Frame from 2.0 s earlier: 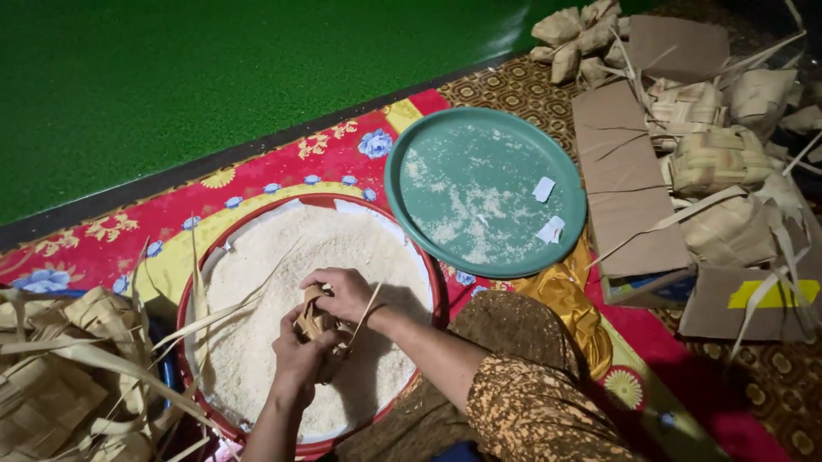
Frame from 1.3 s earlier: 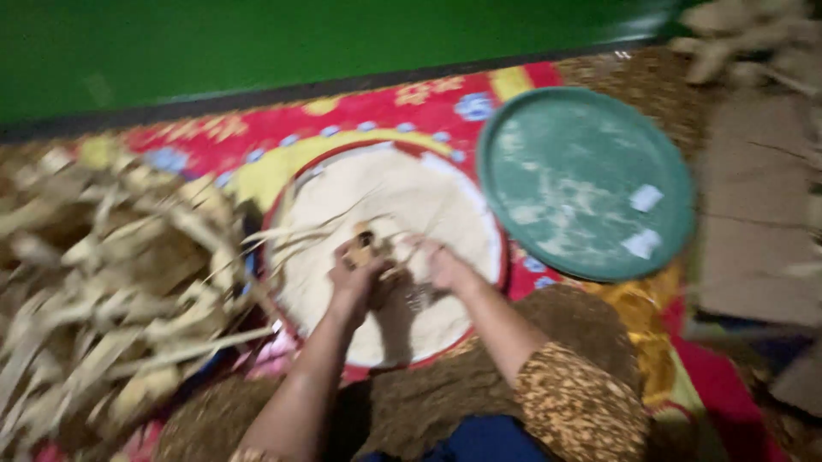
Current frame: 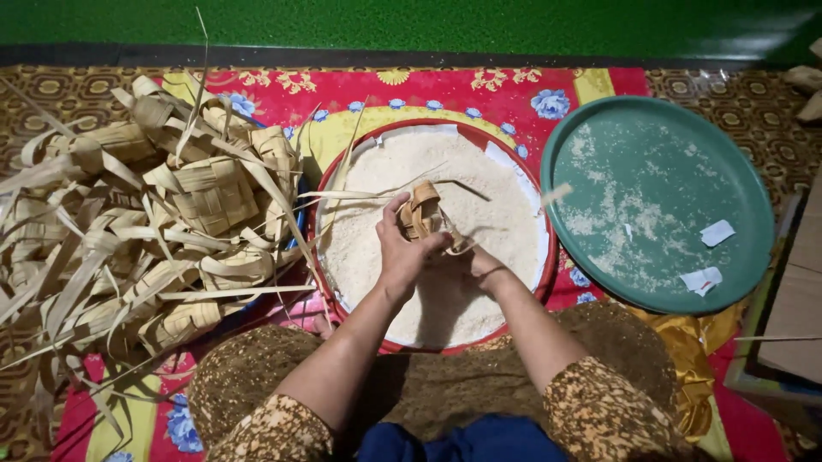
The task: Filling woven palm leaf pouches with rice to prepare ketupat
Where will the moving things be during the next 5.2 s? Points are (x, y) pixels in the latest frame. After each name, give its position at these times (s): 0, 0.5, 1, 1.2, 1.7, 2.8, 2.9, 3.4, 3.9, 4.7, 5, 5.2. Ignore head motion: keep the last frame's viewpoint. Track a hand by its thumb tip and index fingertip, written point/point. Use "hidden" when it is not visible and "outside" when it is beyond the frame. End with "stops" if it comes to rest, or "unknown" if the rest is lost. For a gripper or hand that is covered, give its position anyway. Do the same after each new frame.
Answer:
darker tan woven palm leaf pouch: (423, 218) (430, 241) (437, 223) (438, 227) (443, 230) (416, 213) (422, 214) (440, 257) (441, 264) (439, 236) (443, 226) (459, 225)
left hand: (453, 237)/(409, 195) (457, 258)/(418, 223) (449, 251)/(413, 202) (432, 251)/(424, 210) (441, 244)/(433, 222) (447, 228)/(406, 191) (452, 234)/(410, 194) (425, 197)/(431, 199) (431, 224)/(406, 198) (424, 195)/(398, 189) (418, 186)/(426, 185) (407, 193)/(417, 184)
right hand: (450, 279)/(442, 258) (466, 200)/(462, 185) (429, 263)/(432, 209) (441, 264)/(436, 211) (435, 243)/(443, 232) (438, 251)/(425, 212) (440, 257)/(433, 209) (446, 237)/(427, 212) (446, 230)/(427, 252) (433, 245)/(437, 208) (453, 215)/(462, 193) (470, 225)/(452, 222)

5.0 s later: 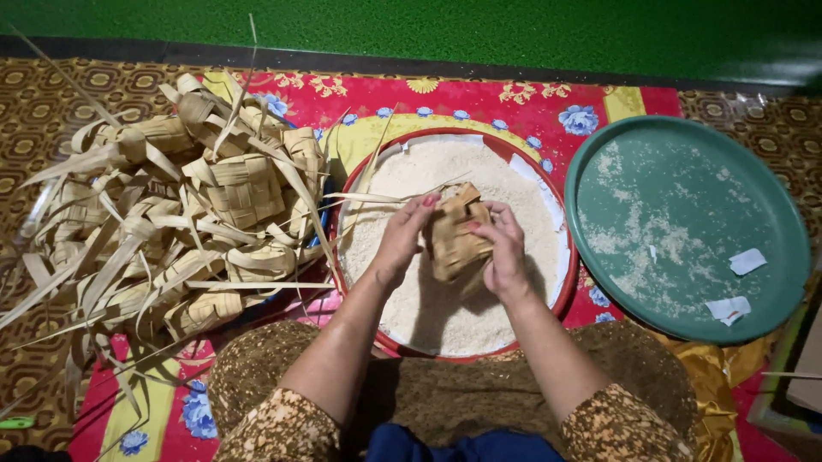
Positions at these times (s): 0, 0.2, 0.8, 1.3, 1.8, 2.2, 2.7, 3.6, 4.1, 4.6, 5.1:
darker tan woven palm leaf pouch: (459, 236) (473, 236) (449, 249) (444, 235) (446, 241) (428, 232) (451, 244) (467, 260) (470, 264) (460, 267) (446, 253)
left hand: (436, 195)/(443, 194) (424, 202)/(434, 194) (431, 211)/(427, 210) (432, 210)/(433, 206) (453, 230)/(448, 219) (423, 200)/(418, 193) (449, 248)/(439, 207) (467, 260)/(464, 212) (473, 240)/(473, 235) (459, 229)/(463, 232) (443, 216)/(440, 213)
right hand: (469, 225)/(478, 204) (485, 236)/(467, 232) (479, 240)/(463, 208) (445, 266)/(446, 231) (455, 254)/(456, 229) (481, 245)/(465, 225) (472, 226)/(473, 213) (452, 232)/(464, 237) (460, 217)/(468, 227) (471, 214)/(472, 194) (443, 250)/(440, 213)

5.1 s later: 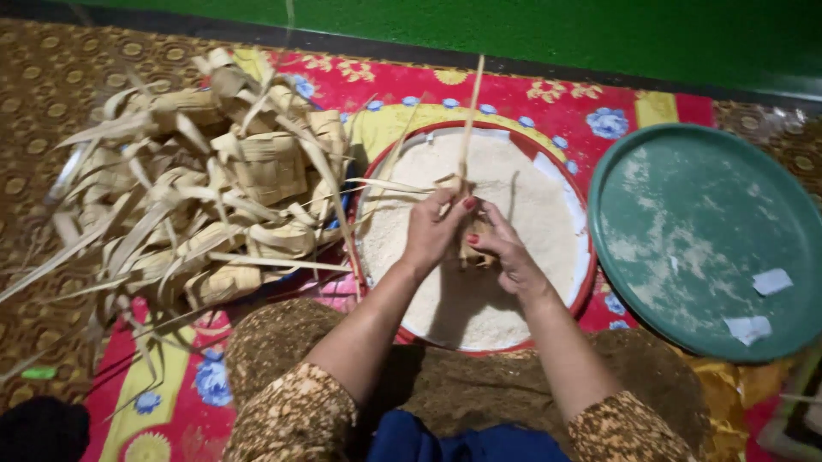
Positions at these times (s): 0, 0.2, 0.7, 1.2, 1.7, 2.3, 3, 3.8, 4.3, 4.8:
darker tan woven palm leaf pouch: (473, 240) (471, 235) (317, 189) (230, 211) (156, 160) hidden hidden hidden hidden hidden
small yellowish woven palm leaf pouch: hidden hidden hidden hidden hidden hidden hidden (780, 286) (803, 248) (803, 248)
left hand: (474, 202)/(470, 199) (456, 199)/(456, 209) (277, 160)/(291, 170) (189, 200)/(192, 200) (86, 129)/(103, 148) (240, 141)/(208, 152) (444, 216)/(430, 187) (456, 234)/(458, 218) (467, 236)/(474, 224) (618, 272)/(640, 259)
right hand: (469, 237)/(470, 200) (470, 241)/(470, 205) (492, 214)/(489, 199) (472, 238)/(476, 216) (479, 244)/(483, 223) (577, 230)/(581, 205) outside outside outside outside

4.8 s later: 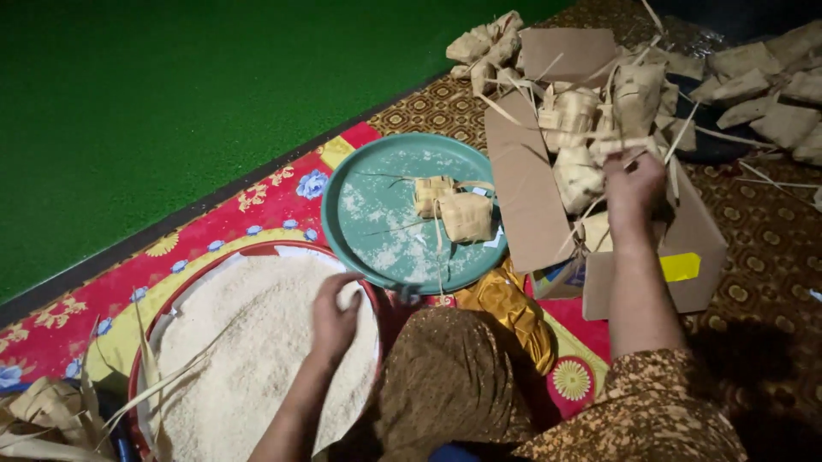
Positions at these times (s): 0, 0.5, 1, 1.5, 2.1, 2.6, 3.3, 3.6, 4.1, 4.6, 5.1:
pale woven palm leaf pouch: (629, 157) (401, 257) stops
woven palm leaf pouch with loose strips: hidden (645, 161) (609, 189) (595, 196) (542, 170) (380, 215) (366, 215) stops
long-tailed woven palm leaf pouch: hidden hidden hidden hidden hidden (607, 169) (570, 168) (580, 163) (475, 208) (477, 265) (482, 278)
small woven palm leaf pouch: hidden hidden hidden hidden hidden hidden hidden hidden hidden (558, 119) (563, 98)
left hand: (359, 297)/(361, 277) (483, 289)/(495, 264) (539, 221)/(529, 170) (566, 234)/(545, 203) (488, 158)/(504, 136) (413, 231)/(392, 225) (534, 280)/(535, 240) (468, 281)/(468, 246) (462, 267)/(455, 240) (484, 296)/(486, 262) (475, 251)/(458, 214)
right hand: (612, 158)/(615, 160) (460, 200)/(452, 173) (606, 164)/(611, 166) (607, 175)/(607, 174) (575, 158)/(591, 152) (512, 161)/(506, 151) (573, 203)/(591, 165) (629, 175)/(625, 158) (561, 142)/(585, 118) (525, 153)/(569, 134) (567, 131)/(587, 87)

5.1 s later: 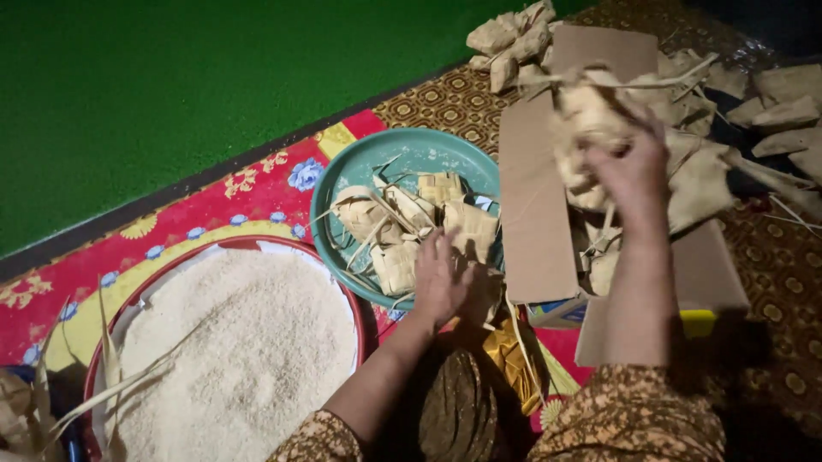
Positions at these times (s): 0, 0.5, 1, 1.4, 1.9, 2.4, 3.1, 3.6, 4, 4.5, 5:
small woven palm leaf pouch: (588, 109) (417, 145) (411, 142) stops
tan woven palm leaf pouch: (587, 160) (443, 220) (440, 228) stops
large square woven palm leaf pouch: hidden (670, 185) (611, 223) (605, 229) (585, 166) (406, 194) (408, 171) stops
cream woven palm leaf pouch: hidden hidden hidden hidden hidden hidden (123, 377) (140, 380) (154, 388) (144, 373) (182, 396)
left hand: (474, 268)/(460, 227) (449, 257)/(402, 215) (441, 265)/(407, 228) (425, 262)/(397, 228) (367, 288)/(343, 252) (244, 352)/(218, 317) (202, 374)/(100, 362) (151, 401)/(94, 358) (155, 416)/(121, 349) (212, 385)/(65, 370) (170, 412)/(153, 347)
right hand: (587, 153)/(616, 106) (439, 236)/(428, 196) (593, 208)/(602, 184) (602, 206)/(602, 199) (619, 122)/(624, 103) (427, 164)/(423, 156) (93, 387)/(72, 366) (263, 293)/(260, 249) (167, 429)/(129, 326) (139, 407)/(140, 371) (196, 387)/(162, 346)

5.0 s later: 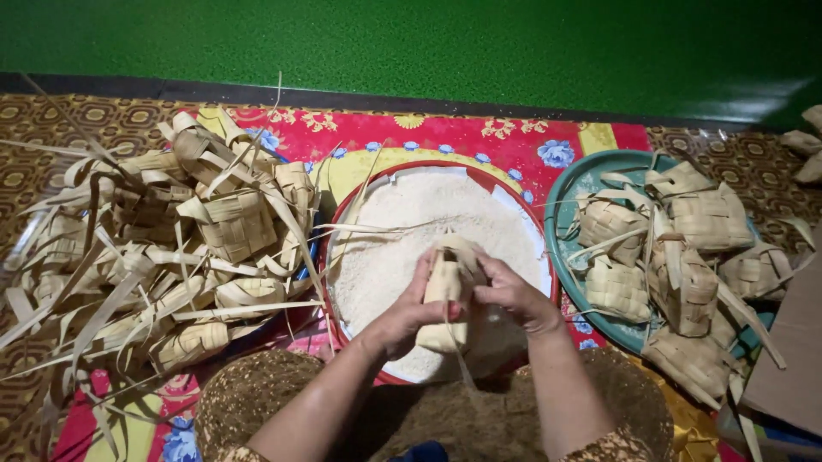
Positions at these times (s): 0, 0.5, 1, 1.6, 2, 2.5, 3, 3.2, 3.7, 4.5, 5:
cream woven palm leaf pouch: (448, 295) (448, 293) (448, 290) (451, 280) (441, 278) (444, 273) (423, 252) (411, 263) (427, 268) (435, 279) (437, 285)
left hand: (460, 307)/(438, 242) (474, 307)/(433, 237) (458, 314)/(420, 235) (457, 306)/(432, 243) (444, 300)/(425, 251) (475, 327)/(414, 218) (448, 293)/(405, 224) (442, 259)/(405, 229) (447, 272)/(401, 219) (454, 302)/(446, 255) (448, 300)/(440, 254)
right hand: (460, 296)/(447, 246) (465, 264)/(447, 247) (472, 290)/(460, 246) (471, 279)/(462, 237) (469, 266)/(456, 261) (470, 252)/(462, 243) (440, 280)/(430, 263) (429, 302)/(419, 287) (531, 248)/(531, 229) (509, 225)/(480, 221) (544, 226)/(527, 223)

